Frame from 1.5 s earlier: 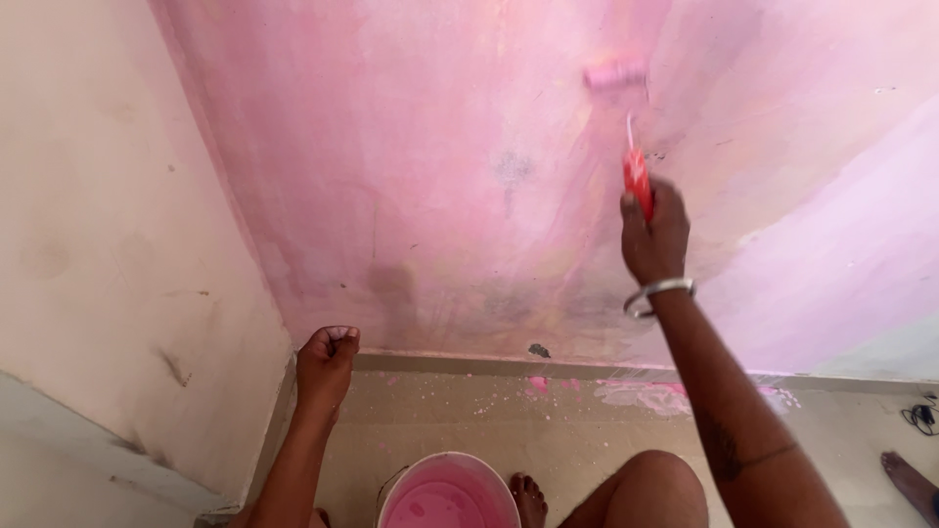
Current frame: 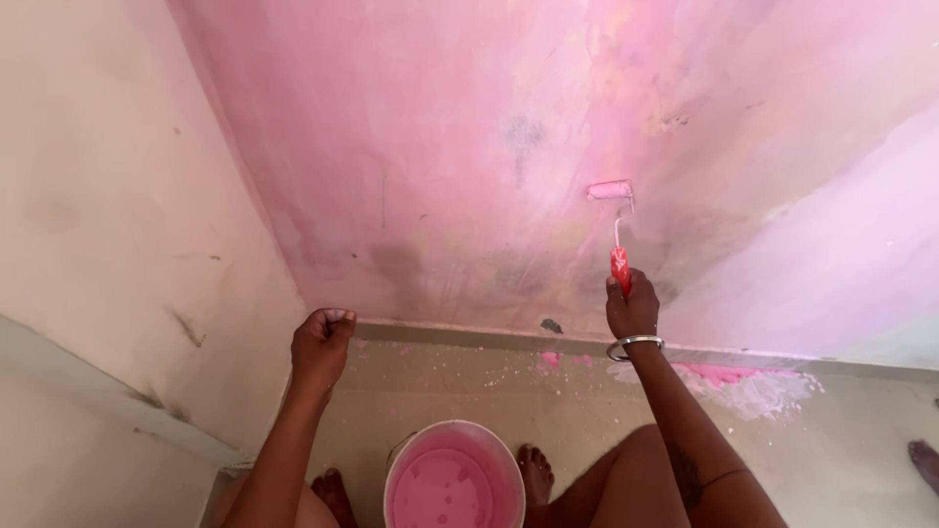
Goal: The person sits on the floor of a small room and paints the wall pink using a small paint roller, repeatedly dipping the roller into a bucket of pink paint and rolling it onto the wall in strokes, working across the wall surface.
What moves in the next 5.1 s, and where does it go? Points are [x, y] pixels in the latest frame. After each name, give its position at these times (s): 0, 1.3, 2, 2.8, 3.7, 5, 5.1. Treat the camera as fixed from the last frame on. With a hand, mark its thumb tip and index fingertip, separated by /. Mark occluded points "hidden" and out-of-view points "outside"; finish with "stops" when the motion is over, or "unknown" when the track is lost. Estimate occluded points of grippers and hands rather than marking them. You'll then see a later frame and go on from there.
small paint roller with red handle: [618, 245] [625, 215] [710, 117] [721, 41] [684, 179] [705, 155] [753, 118]
left hand: [351, 315]/[351, 321] [373, 322]/[371, 326] [331, 321]/[329, 324] stops
right hand: [611, 280]/[623, 273] [602, 258]/[631, 229] [690, 166]/[727, 124] [696, 87]/[746, 26] [655, 223]/[687, 194] [673, 194]/[706, 169] [719, 157]/[752, 132]

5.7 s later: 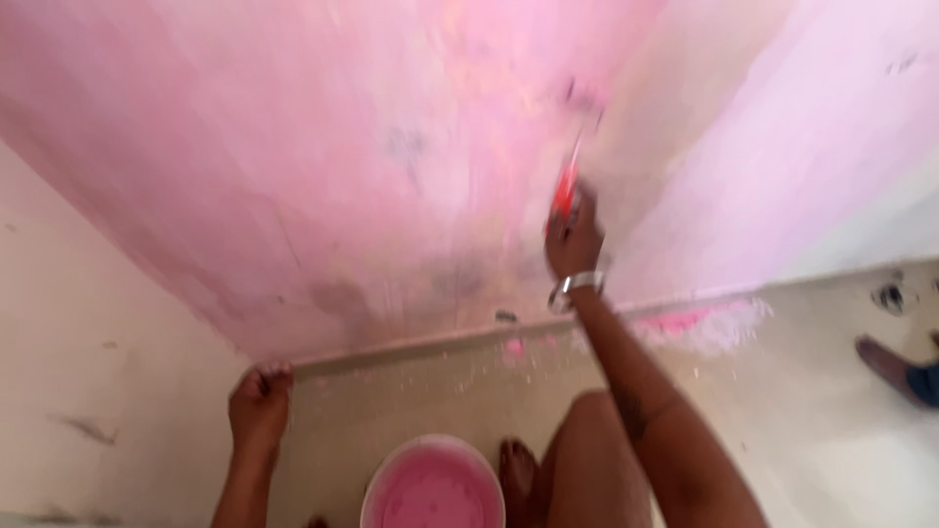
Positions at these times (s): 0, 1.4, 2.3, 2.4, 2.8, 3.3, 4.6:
small paint roller with red handle: [571, 163] [635, 121] [600, 180] [612, 166] [728, 47] [618, 189] [705, 126]
left hand: [287, 365]/[287, 382] [299, 362]/[298, 366] [271, 370]/[269, 372] [269, 372]/[266, 374] stops
right hand: [559, 207]/[579, 179] [614, 156]/[641, 131] [589, 217]/[609, 189] [597, 208]/[616, 179] [717, 70]/[751, 30] [607, 229]/[623, 201] [691, 167]/[715, 135]

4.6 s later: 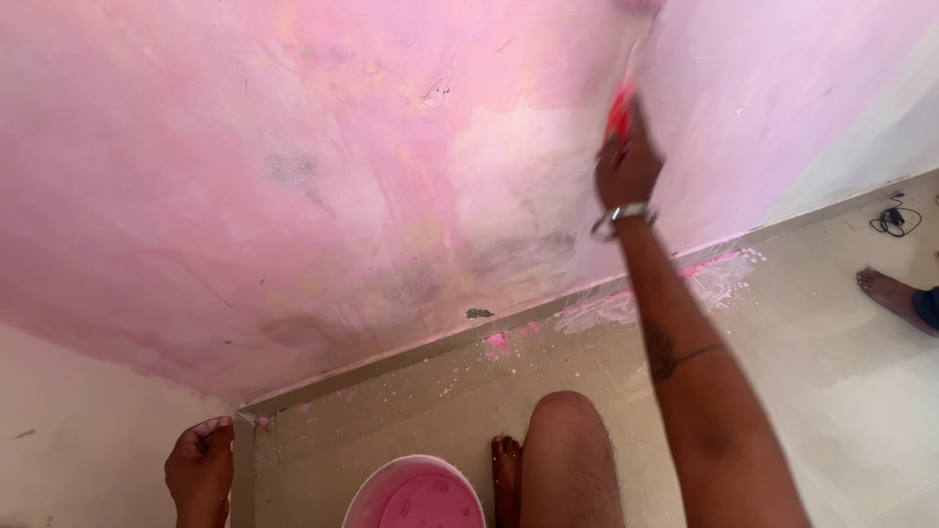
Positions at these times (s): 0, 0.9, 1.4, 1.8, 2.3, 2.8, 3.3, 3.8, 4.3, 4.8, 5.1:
small paint roller with red handle: [627, 82] [582, 200] [563, 202] [575, 160] [552, 165] [536, 172] [520, 195] [503, 204] [503, 189] [487, 179] [469, 241]
left hand: [227, 424]/[223, 424] [229, 424]/[227, 424] [234, 416]/[231, 417] [236, 413]/[235, 414] [236, 418]/[233, 421] [241, 416]/[238, 418] [241, 414]/[237, 417] [239, 410]/[236, 410] [240, 409]/[237, 412] [244, 403]/[244, 408] [234, 401]/[234, 405]
right hand: [621, 130]/[639, 90] [586, 234]/[590, 203] [562, 236]/[571, 209] [565, 201]/[582, 171] [544, 212]/[561, 181] [529, 218]/[543, 186] [515, 236]/[528, 204] [501, 249]/[511, 214] [505, 236]/[513, 201] [491, 223]/[500, 188] [478, 276]/[476, 241]

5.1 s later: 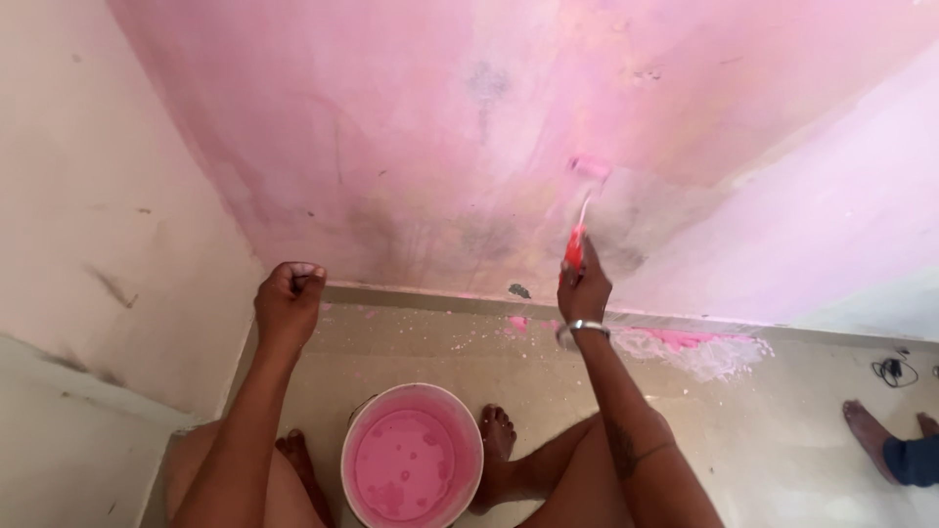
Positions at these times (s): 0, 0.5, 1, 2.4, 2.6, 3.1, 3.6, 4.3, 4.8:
small paint roller with red handle: [580, 224] [490, 346] [459, 418] [417, 428] [424, 431] [434, 444] [392, 430] [470, 426] [468, 422]
left hand: [321, 271]/[316, 274] [314, 273]/[307, 279] [311, 275]/[307, 279] [305, 266]/[300, 275] [299, 267]/[294, 273] [303, 266]/[300, 274] [298, 264]/[298, 270] [305, 262]/[305, 267] [306, 272]/[302, 281]
right hand: [571, 259]/[586, 228] [517, 382]/[507, 365] [473, 432]/[469, 422] [433, 443]/[427, 435] [440, 443]/[434, 438] [444, 463]/[443, 454] [392, 456]/[396, 434] [493, 419]/[488, 416] [488, 412]/[487, 412]

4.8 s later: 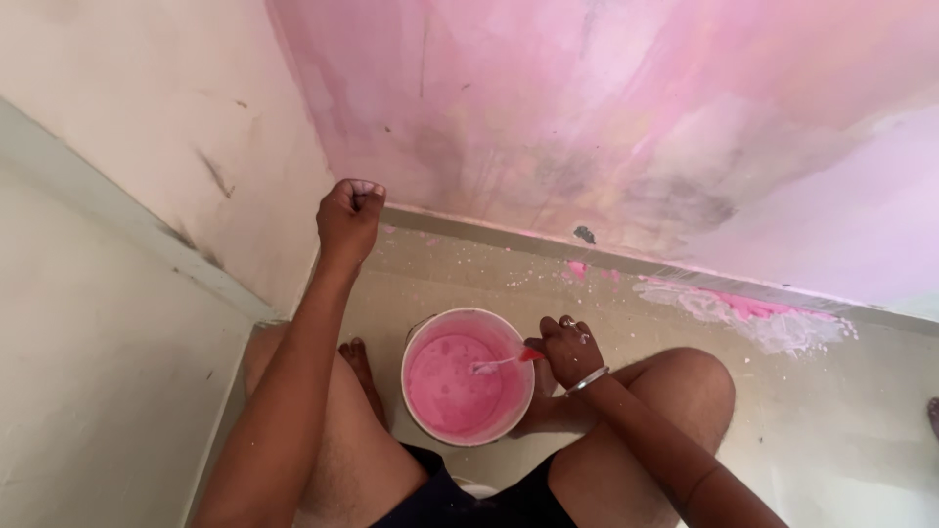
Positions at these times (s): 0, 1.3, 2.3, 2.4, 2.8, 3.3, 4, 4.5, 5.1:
small paint roller with red handle: [518, 356] [521, 357] [516, 330] [524, 292] outside outside outside outside outside
left hand: [380, 190]/[375, 199] [374, 187]/[371, 195] [382, 178]/[380, 186] [382, 178]/[381, 185] [393, 179]/[390, 187] [391, 184]/[388, 191] [390, 185]/[388, 190] [375, 184]/[372, 191] [371, 184]/[368, 190]
right hand: [539, 350]/[538, 350] [546, 351]/[537, 348] [545, 342]/[534, 322] [546, 324]/[539, 303] [708, 45]/outside outside [657, 36]/outside [667, 1]/outside outside

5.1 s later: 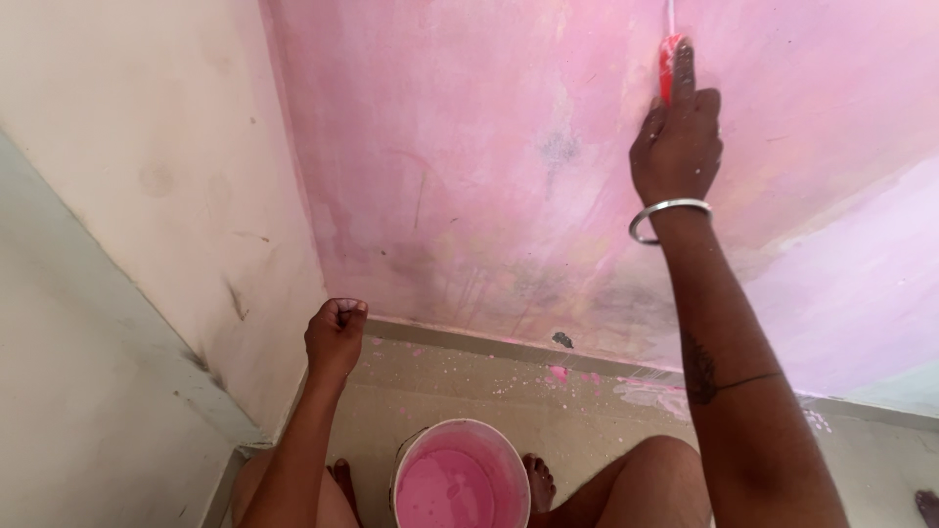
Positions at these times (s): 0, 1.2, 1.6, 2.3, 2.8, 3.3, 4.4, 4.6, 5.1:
small paint roller with red handle: [672, 44] [596, 73] [571, 235] [551, 237] [570, 159] [578, 255] [556, 250] [543, 200] [527, 253]
left hand: [363, 305]/[360, 310] [370, 307]/[366, 314] [355, 312]/[353, 318] [334, 317]/[334, 319] [334, 319]/[332, 321] [334, 319]/[331, 321] [339, 319]/[339, 319] [347, 315]/[346, 319] [355, 312]/[352, 318]
right hand: [659, 110]/[687, 52] [591, 127]/[609, 72] [561, 276]/[580, 235] [542, 277]/[559, 236] [549, 200]/[585, 164] [563, 294]/[588, 260] [545, 288]/[563, 253] [537, 248]/[552, 211] [516, 293]/[533, 254]

